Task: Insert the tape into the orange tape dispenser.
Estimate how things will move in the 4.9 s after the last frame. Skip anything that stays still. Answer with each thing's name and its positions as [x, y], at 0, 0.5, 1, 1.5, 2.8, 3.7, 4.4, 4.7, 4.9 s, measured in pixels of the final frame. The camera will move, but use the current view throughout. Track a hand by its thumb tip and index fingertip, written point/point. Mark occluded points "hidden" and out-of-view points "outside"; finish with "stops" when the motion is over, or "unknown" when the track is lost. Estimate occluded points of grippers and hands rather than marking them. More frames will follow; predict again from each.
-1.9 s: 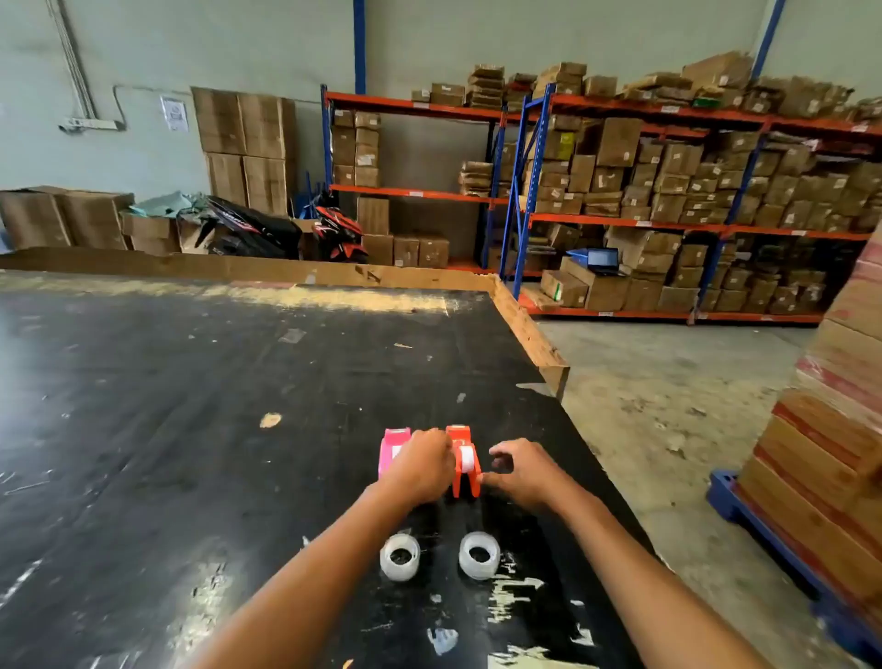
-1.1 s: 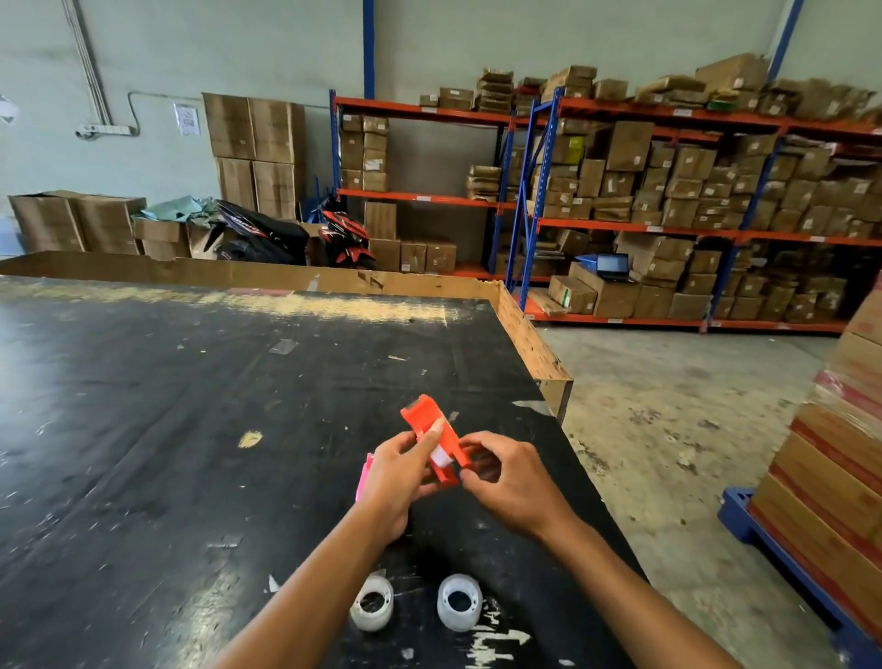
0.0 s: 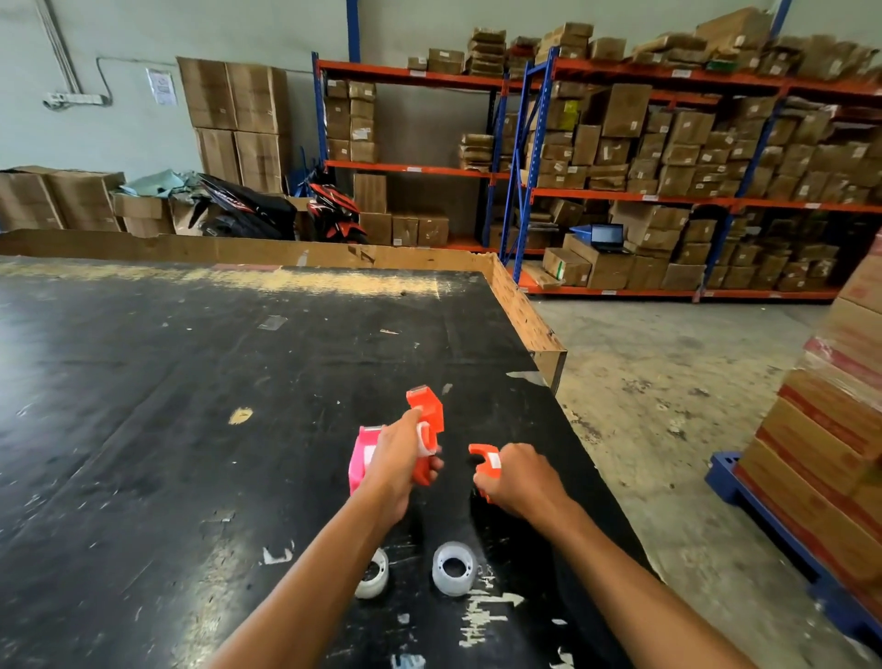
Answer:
orange tape dispenser body: [426, 428] [421, 424] [423, 442] [408, 472] [393, 471] [426, 444] [447, 452] [444, 446] [448, 416]
thin white tape roll: [426, 437] [419, 444] [507, 527] hidden [520, 565] stops
clear tape roll: [453, 568] [453, 568] [453, 568] [453, 570] [389, 494] [453, 446] [455, 456] [456, 456] [451, 427]
left hand: [420, 411]/[436, 433] [419, 412]/[441, 432] [419, 420]/[429, 449] [399, 448]/[420, 476] [388, 431]/[433, 459] [413, 434]/[426, 438] [428, 451]/[439, 443] [438, 447]/[447, 451] [427, 417]/[447, 432]
right hand: [477, 472]/[499, 469] [415, 462]/[415, 424] [496, 541]/[502, 521] [452, 577]/[462, 532] [403, 517]/[394, 446] [482, 473]/[499, 464] [465, 439]/[472, 444] [435, 441]/[461, 453] [436, 427]/[452, 414]

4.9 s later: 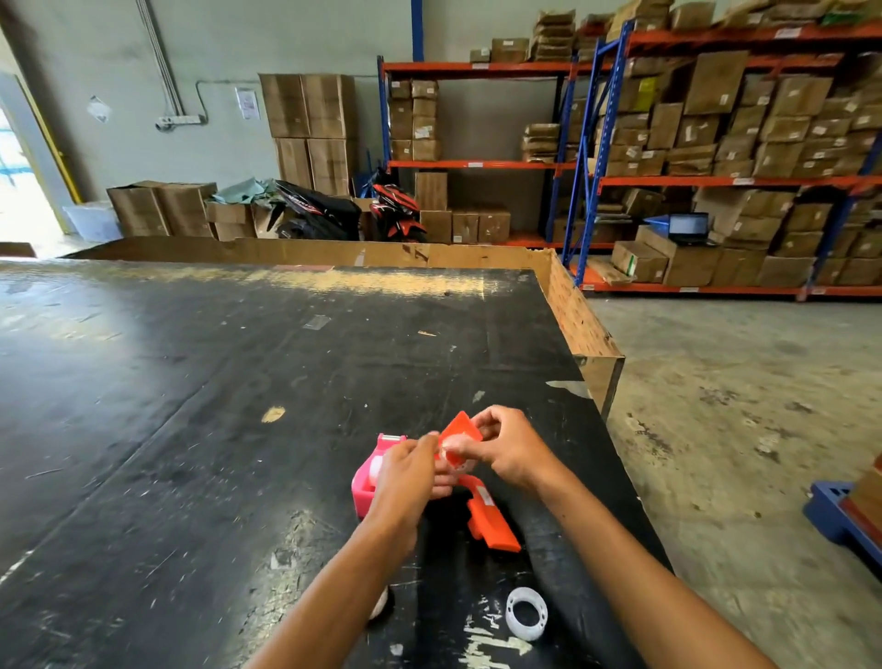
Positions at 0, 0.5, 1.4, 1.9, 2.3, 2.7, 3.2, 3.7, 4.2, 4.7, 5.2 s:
orange tape dispenser body: [459, 437] [426, 418] [412, 448] [411, 441] [418, 427] [421, 417] [427, 405] [418, 406] [413, 408] [421, 413] [420, 413]
orange dispenser side cover: [489, 517] [489, 517] [479, 516] [473, 450] [436, 429] [432, 430] [432, 415] [425, 412] [419, 414] [429, 430] [426, 431]
clear tape roll: [456, 451] [448, 426] [408, 457] [416, 454] [419, 447] [418, 439] [426, 425] [417, 432] [411, 434] [417, 441] [416, 439]
left hand: [435, 437]/[454, 455] [426, 417]/[444, 421] [407, 434]/[425, 446] [409, 431]/[426, 447] [416, 418]/[446, 433] [404, 411]/[436, 404] [410, 392]/[450, 392] [412, 395]/[446, 399] [405, 398]/[443, 400] [411, 396]/[444, 394] [409, 396]/[439, 384]
right hand: [445, 448]/[466, 434] [447, 436]/[440, 401] [466, 513]/[496, 510] [463, 449]/[475, 436] [433, 441]/[443, 401] [426, 436]/[438, 400] [431, 419]/[447, 382] [427, 424]/[441, 392] [423, 425]/[433, 395] [434, 389]/[442, 359] [440, 399]/[444, 368]

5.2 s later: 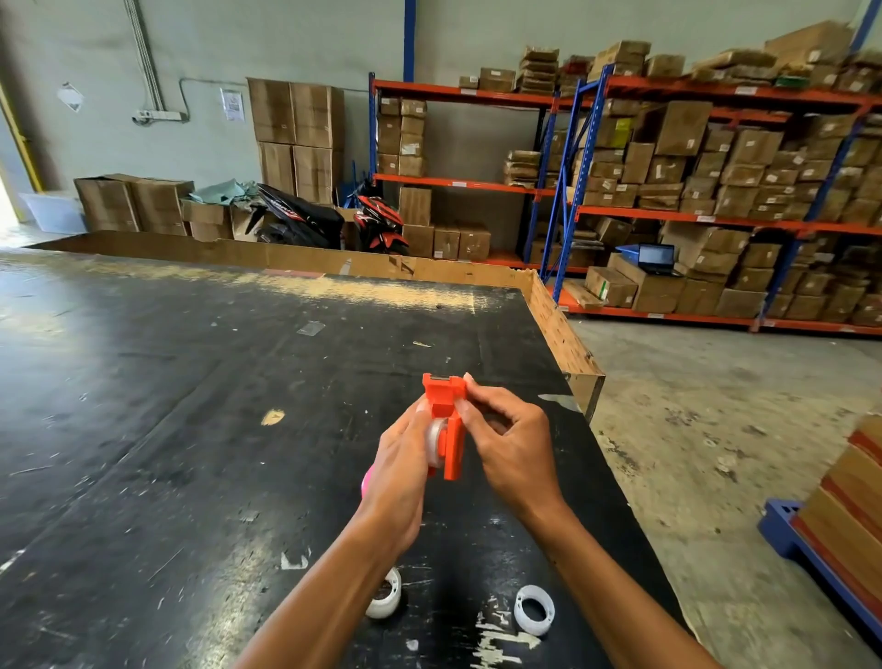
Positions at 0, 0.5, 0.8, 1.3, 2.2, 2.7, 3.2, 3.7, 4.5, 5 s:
orange tape dispenser body: [440, 417] [445, 412] [437, 411] [437, 410] [443, 413] [443, 413] [443, 414] [447, 433] [464, 446] [463, 444]
orange dispenser side cover: [455, 432] [467, 419] [460, 419] [458, 418] [468, 423] [465, 424] [468, 433] [471, 443] [483, 450] [480, 447]
clear tape roll: [436, 441] [449, 431] [445, 433] [441, 434] [452, 428] [452, 428] [454, 431] [453, 449] [457, 467] [455, 462]
left hand: [431, 400]/[458, 389] [438, 398]/[470, 399] [428, 398]/[453, 385] [429, 398]/[437, 368] [438, 419]/[450, 397] [434, 416]/[442, 392] [435, 417]/[445, 390] [489, 473]/[458, 416] [483, 478]/[464, 422] [480, 471]/[476, 427]
right hand: [461, 403]/[463, 374] [470, 385]/[467, 365] [455, 404]/[450, 379] [455, 415]/[460, 377] [465, 405]/[451, 390] [447, 435]/[446, 400] [448, 416]/[449, 404] [462, 411]/[459, 413] [482, 392]/[484, 404] [486, 389]/[473, 420]

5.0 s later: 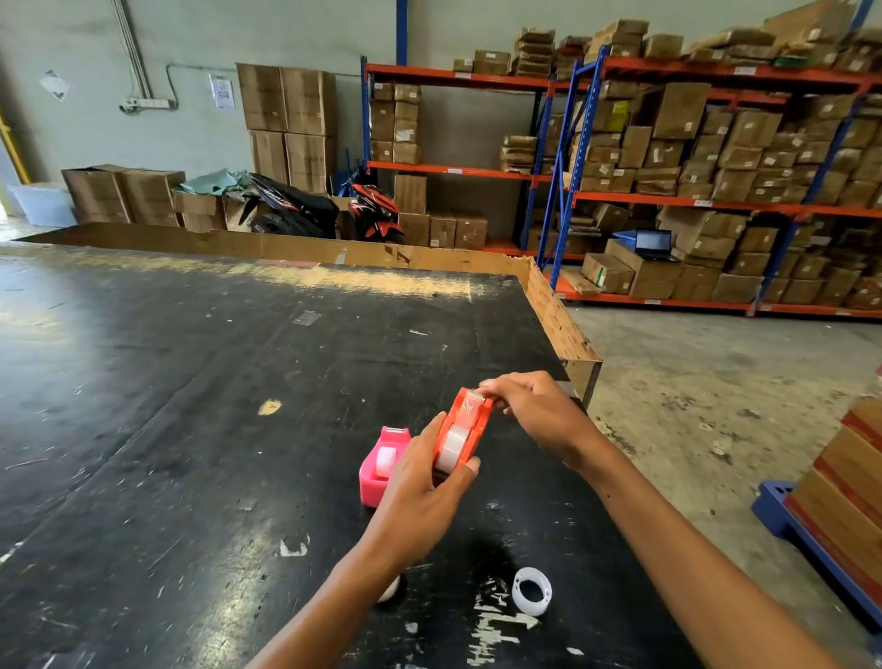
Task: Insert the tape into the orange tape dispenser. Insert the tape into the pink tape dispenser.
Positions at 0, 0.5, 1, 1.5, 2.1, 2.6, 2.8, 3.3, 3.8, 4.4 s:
orange tape dispenser body: [459, 430] [459, 425] [490, 422] [483, 449] [479, 458] stops
orange dispenser side cover: [477, 433] [477, 428] [504, 444] [501, 464] [495, 469] stops
pink tape dispenser: [380, 468] [380, 468] [380, 468] [380, 468] [380, 468] [380, 468] [380, 468] [384, 470] [375, 449] [369, 437]
clear tape roll: [452, 448] [455, 442] [506, 434] [492, 459] [486, 463] stops
thin white tape roll: [384, 461] [384, 461] [384, 461] [384, 461] [384, 461] [384, 461] [385, 461] [385, 461] [389, 440] [390, 439]
left hand: [477, 456]/[472, 413] [478, 452]/[463, 406] [498, 437]/[493, 418] [488, 465]/[505, 466] [475, 465]/[502, 470] [464, 473]/[500, 469] [424, 451]/[447, 442] [357, 477]/[375, 485] [363, 437]/[375, 448] [362, 420]/[388, 408]
right hand: [482, 375]/[470, 406] [479, 377]/[467, 393] [510, 406]/[496, 426] [503, 446]/[500, 462] [493, 439]/[496, 471] [498, 443]/[495, 464] [495, 420]/[485, 425] [403, 474]/[404, 496] [394, 458]/[394, 453] [365, 458]/[377, 424]

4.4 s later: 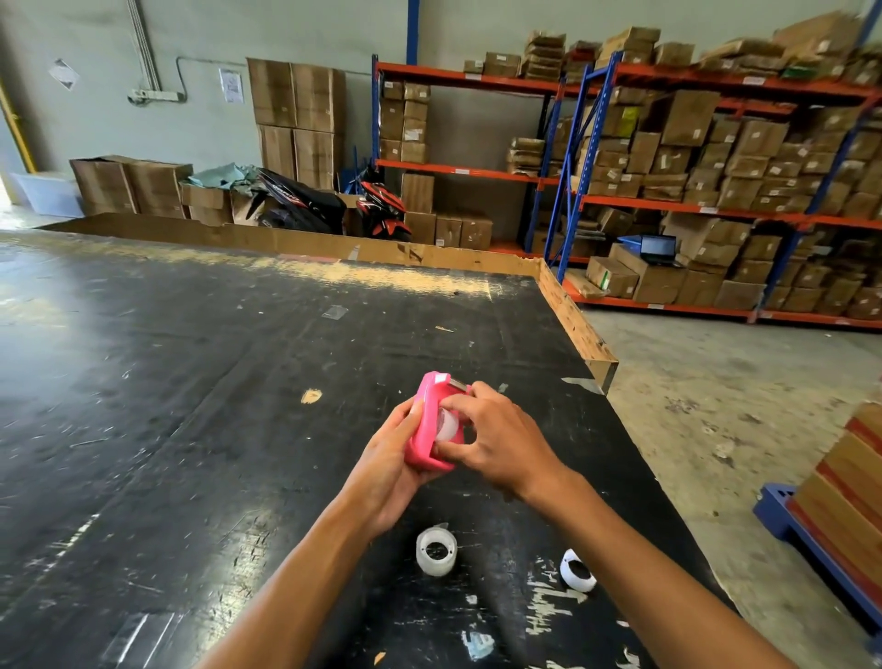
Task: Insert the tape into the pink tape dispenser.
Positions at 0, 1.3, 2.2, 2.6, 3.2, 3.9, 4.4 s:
pink tape dispenser: [431, 422] [422, 477] stops
clear tape roll: [437, 550] [437, 550] [437, 550] [437, 550] [437, 550] [434, 533] [432, 489]
thin white tape roll: [449, 425] [458, 425] [456, 425] [451, 430] [496, 545] [502, 561] [507, 572]
small clear plastic spindle: hidden [454, 425] [449, 429] [443, 433] [428, 449] [384, 495] [399, 488]
left hand: [423, 407]/[443, 396] [437, 407]/[448, 424] [443, 413]/[461, 420] [442, 413]/[471, 430] [431, 435]/[433, 439] [381, 480]/[383, 482] [393, 471]/[399, 473]
right hand: [429, 441]/[436, 411] [445, 445]/[443, 412] [445, 438]/[443, 421] [439, 442]/[448, 409] [491, 565]/[486, 538] [413, 542]/[431, 509] [408, 509]/[422, 455]

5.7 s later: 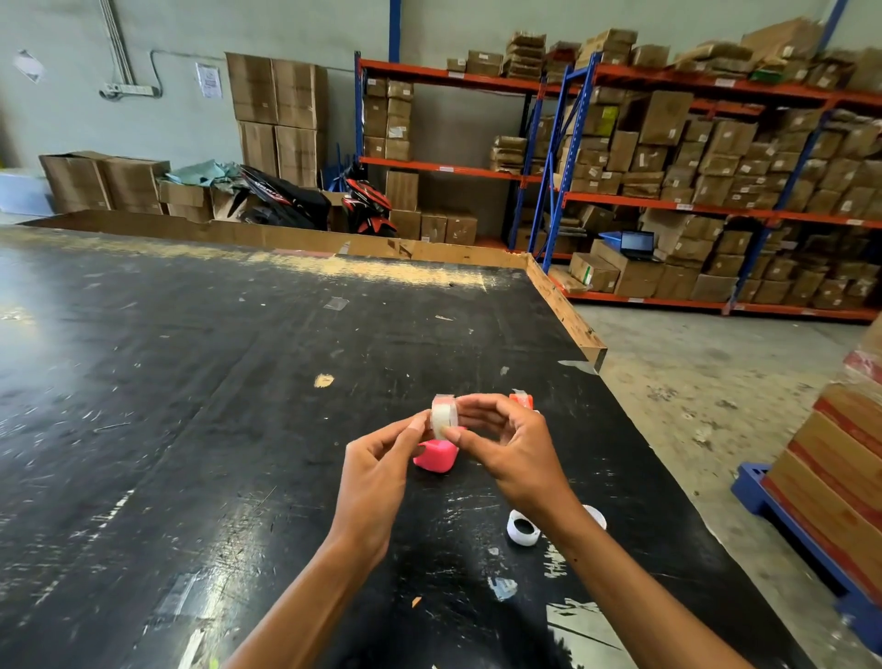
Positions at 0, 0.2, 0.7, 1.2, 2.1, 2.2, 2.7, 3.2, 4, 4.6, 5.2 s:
pink tape dispenser: [437, 452] [437, 452] [437, 452] [437, 452] [451, 435] [451, 435] [448, 434] [446, 435] [451, 432] stops
clear tape roll: [444, 417] [441, 413] [443, 414] [477, 412] [461, 413] [456, 413] [453, 426] stops
small clear plastic spindle: [438, 418] [440, 413] [459, 414] [474, 415] [459, 416] [455, 417] hidden hidden hidden hidden hidden
left hand: [422, 421]/[439, 410] [424, 420]/[444, 411] [428, 412]/[437, 402] [425, 415]/[432, 408] [436, 429]/[434, 428] [435, 429]/[435, 429] [436, 427]/[440, 431] [438, 427]/[444, 433] [448, 424]/[449, 427] [448, 426]/[449, 426] [448, 426]/[448, 417]
right hand: [445, 434]/[455, 399] [439, 428]/[444, 393] [446, 425]/[445, 398] [468, 413]/[468, 417] [457, 406]/[471, 429] [452, 406]/[473, 431] [452, 414]/[447, 414] [450, 418]/[445, 421] [454, 415]/[453, 430] [446, 398]/[446, 402] [448, 400]/[450, 401]

